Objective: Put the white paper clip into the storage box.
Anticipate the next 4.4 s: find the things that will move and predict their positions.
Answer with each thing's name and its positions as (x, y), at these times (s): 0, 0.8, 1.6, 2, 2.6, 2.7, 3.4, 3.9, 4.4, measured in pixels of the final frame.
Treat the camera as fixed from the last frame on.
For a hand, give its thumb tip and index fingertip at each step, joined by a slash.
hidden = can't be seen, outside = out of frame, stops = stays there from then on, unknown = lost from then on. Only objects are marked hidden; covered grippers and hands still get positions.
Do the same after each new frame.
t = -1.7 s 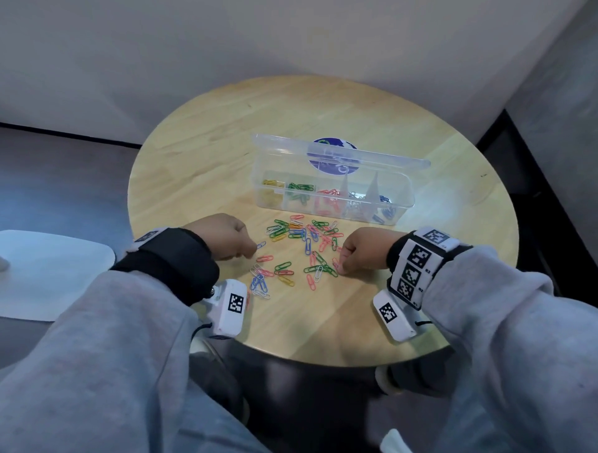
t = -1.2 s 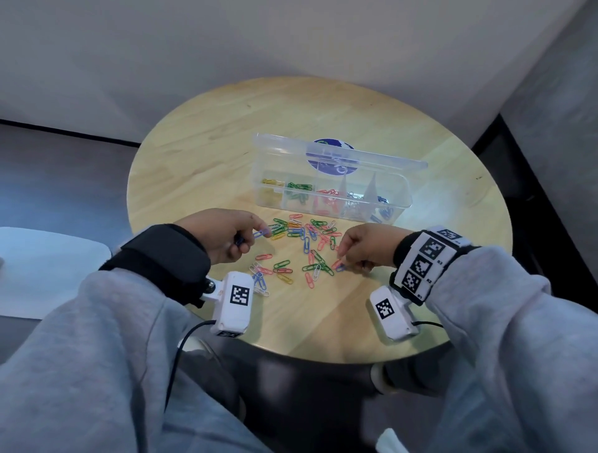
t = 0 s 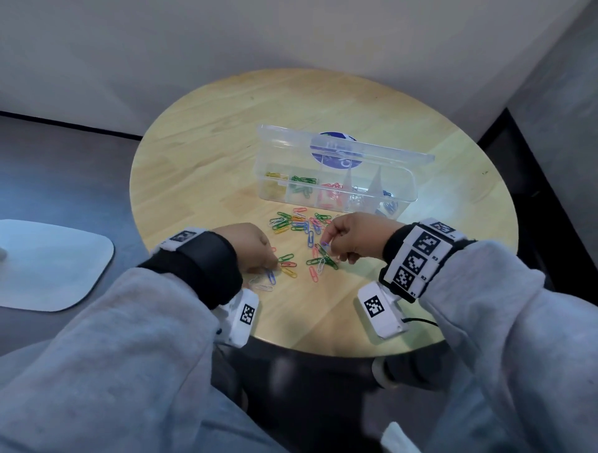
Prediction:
bunch of blue paper clips: hidden (219, 214) hidden hidden hidden hidden (278, 212) hidden hidden
bunch of blue paper clips: (326, 248) hidden hidden (368, 230) hidden hidden hidden (345, 232) hidden
left hand: (278, 268)/(269, 267) (241, 197)/(241, 199) (264, 209)/(265, 214) (292, 210)/(298, 212) (295, 222)/(300, 222) (294, 228)/(299, 228) (290, 212)/(288, 201) (296, 212)/(293, 202) (305, 223)/(314, 223)
right hand: (331, 251)/(326, 249) (268, 278)/(285, 273) (329, 244)/(333, 238) (358, 223)/(352, 222) (331, 236)/(317, 232) (332, 239)/(322, 239) (330, 244)/(330, 246) (342, 227)/(330, 228) (335, 240)/(307, 236)

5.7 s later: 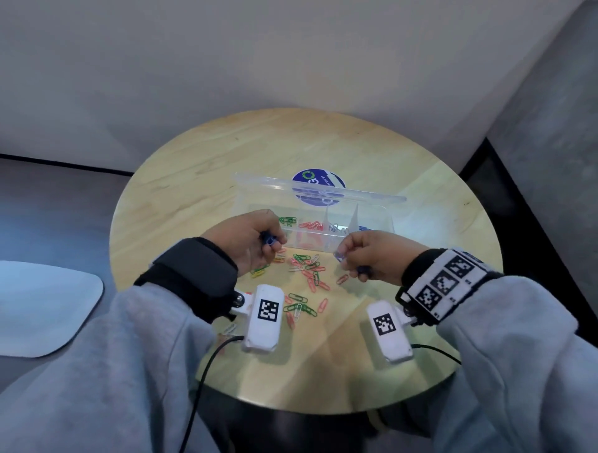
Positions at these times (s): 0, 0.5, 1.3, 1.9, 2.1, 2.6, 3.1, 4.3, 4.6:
bunch of blue paper clips: (270, 239) (343, 219) (376, 228) hidden hidden hidden hidden hidden hidden
bunch of blue paper clips: (363, 270) (399, 234) (382, 230) hidden hidden hidden hidden hidden hidden
left hand: (278, 234)/(270, 229) (346, 217)/(347, 209) (363, 211)/(375, 208) (250, 258)/(251, 256) (229, 267)/(238, 255) (249, 271)/(257, 269) (246, 269)/(244, 269) (220, 295)/(237, 291) (226, 300)/(245, 297)
right hand: (344, 266)/(341, 258) (398, 226)/(391, 217) (398, 208)/(387, 206) (342, 273)/(339, 269) (328, 268)/(314, 250) (328, 272)/(320, 263) (317, 269)/(319, 267) (299, 264)/(297, 255) (298, 270)/(302, 263)

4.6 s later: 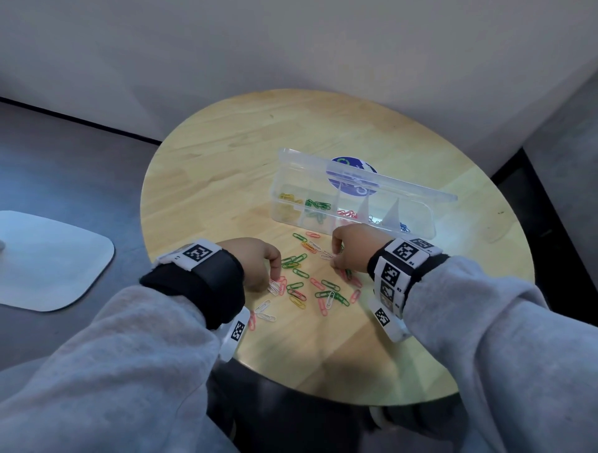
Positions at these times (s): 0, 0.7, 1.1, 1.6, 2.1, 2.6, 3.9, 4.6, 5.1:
bunch of white paper clips: hidden hidden hidden (252, 257) hidden hidden hidden (260, 236) (263, 248)
bunch of white paper clips: hidden hidden hidden hidden hidden hidden hidden (358, 270) (357, 285)
left hand: (261, 279)/(279, 278) (274, 289)/(276, 284) (283, 254)/(278, 250) (261, 253)/(276, 251) (269, 266)/(267, 264) (271, 318)/(260, 303) (279, 274)/(273, 280) (271, 232)/(265, 228) (274, 245)/(271, 241)
right hand: (332, 257)/(335, 252) (339, 268)/(341, 265) (337, 268)/(334, 265) (329, 274)/(332, 272) (333, 264)/(333, 262) (323, 271)/(327, 266) (325, 252)/(315, 243) (343, 269)/(346, 266) (350, 280)/(344, 281)

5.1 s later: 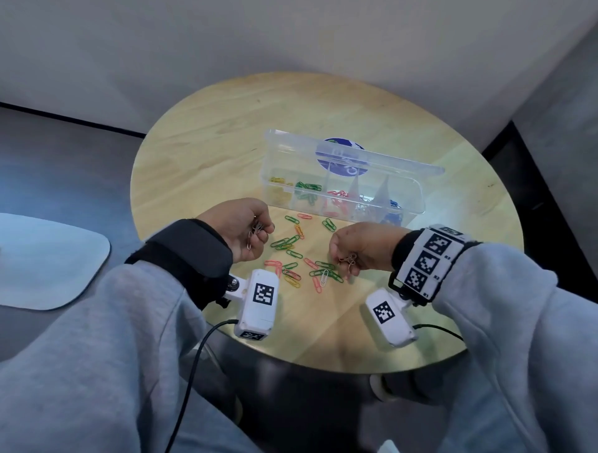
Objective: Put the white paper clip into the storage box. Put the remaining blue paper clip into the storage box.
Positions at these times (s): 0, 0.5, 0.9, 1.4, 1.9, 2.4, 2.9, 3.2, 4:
bunch of white paper clips: (254, 230) (263, 227) (281, 219) (323, 215) (370, 179) (375, 192) hidden hidden hidden
bunch of white paper clips: (349, 262) (353, 257) (357, 253) (401, 230) (402, 185) (373, 196) hidden hidden hidden
left hand: (265, 226)/(262, 222) (266, 218)/(273, 213) (285, 209)/(297, 205) (309, 228)/(339, 204) (356, 190)/(378, 172) (353, 182)/(378, 165) (266, 223)/(267, 207) (283, 232)/(295, 211) (277, 251)/(275, 243)
right hand: (342, 257)/(336, 258) (326, 281)/(319, 278) (345, 267)/(351, 270) (397, 225)/(383, 215) (406, 191)/(398, 173) (396, 188)/(378, 171) (359, 228)/(350, 227) (330, 236)/(324, 221) (332, 236)/(322, 234)

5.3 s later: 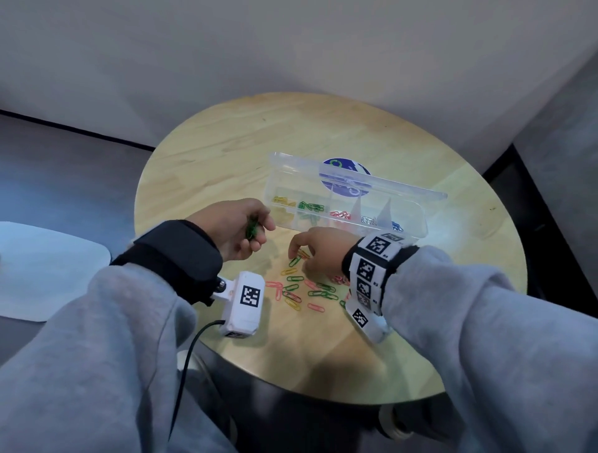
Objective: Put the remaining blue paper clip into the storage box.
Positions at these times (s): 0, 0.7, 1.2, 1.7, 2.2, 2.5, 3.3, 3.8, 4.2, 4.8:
bunch of green paper clips: (251, 230) hidden hidden hidden hidden hidden hidden hidden hidden (297, 263)
bunch of green paper clips: hidden (350, 259) hidden hidden hidden (351, 278) (355, 271) (359, 282) hidden hidden
left hand: (265, 214)/(271, 228) (285, 246)/(277, 248) (292, 274)/(299, 265) (297, 284)/(300, 276) (296, 291)/(291, 289) (297, 283)/(293, 284) (255, 263)/(251, 265) (286, 295)/(292, 291) (285, 305)/(286, 300) (289, 277)/(284, 267)
right hand: (307, 264)/(291, 259) (334, 250)/(336, 245) (333, 282)/(333, 273) (328, 291)/(327, 289) (331, 291)/(337, 293) (337, 276)/(343, 275) (349, 267)/(347, 264) (350, 271)/(346, 279) (345, 283)/(369, 286) (350, 275)/(352, 267)

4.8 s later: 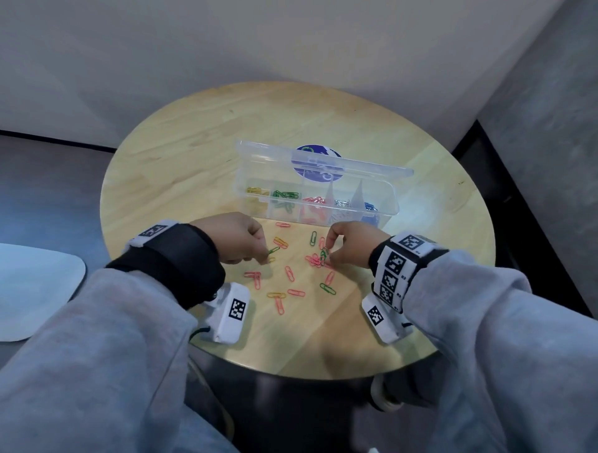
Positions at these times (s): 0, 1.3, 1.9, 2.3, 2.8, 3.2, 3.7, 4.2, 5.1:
bunch of green paper clips: (272, 250) (245, 231) hidden hidden hidden hidden hidden (246, 235) (241, 238)
bunch of green paper clips: hidden hidden hidden hidden (374, 253) (362, 274) hidden hidden (357, 244)
left hand: (266, 264)/(258, 255) (263, 222)/(275, 227) (300, 236)/(301, 239) (305, 232)/(304, 233) (314, 235)/(304, 238) (313, 251)/(304, 249) (286, 227)/(286, 222) (257, 227)/(274, 221) (239, 231)/(264, 220)
right hand: (327, 258)/(329, 249) (323, 243)/(326, 247) (334, 246)/(342, 244) (333, 263)/(341, 261) (360, 247)/(367, 248) (347, 271)/(339, 274) (334, 291)/(337, 287) (336, 285)/(334, 287) (339, 247)/(343, 242)

